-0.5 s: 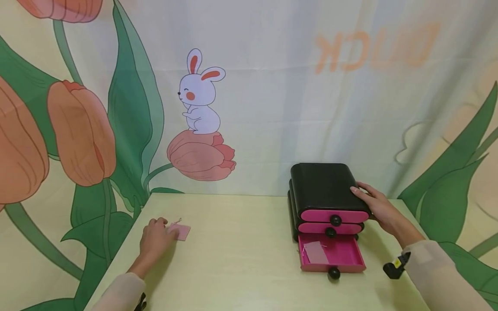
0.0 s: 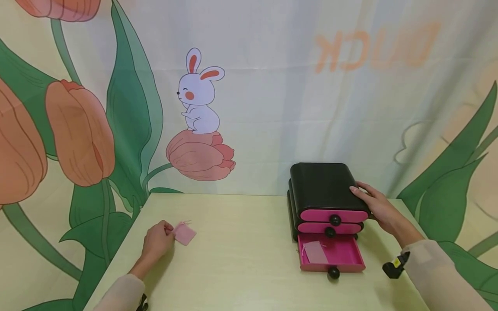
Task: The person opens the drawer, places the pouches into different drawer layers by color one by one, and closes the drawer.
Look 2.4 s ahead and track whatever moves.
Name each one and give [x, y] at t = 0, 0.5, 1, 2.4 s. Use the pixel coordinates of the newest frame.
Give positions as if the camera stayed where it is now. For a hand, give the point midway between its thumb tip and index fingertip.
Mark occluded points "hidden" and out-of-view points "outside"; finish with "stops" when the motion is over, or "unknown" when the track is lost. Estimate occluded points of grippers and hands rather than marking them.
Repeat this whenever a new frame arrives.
small pink drawstring pouch: [184, 234] [249, 238] [327, 251] [342, 254]
left hand: [179, 225] [242, 222] [312, 231] [329, 277]

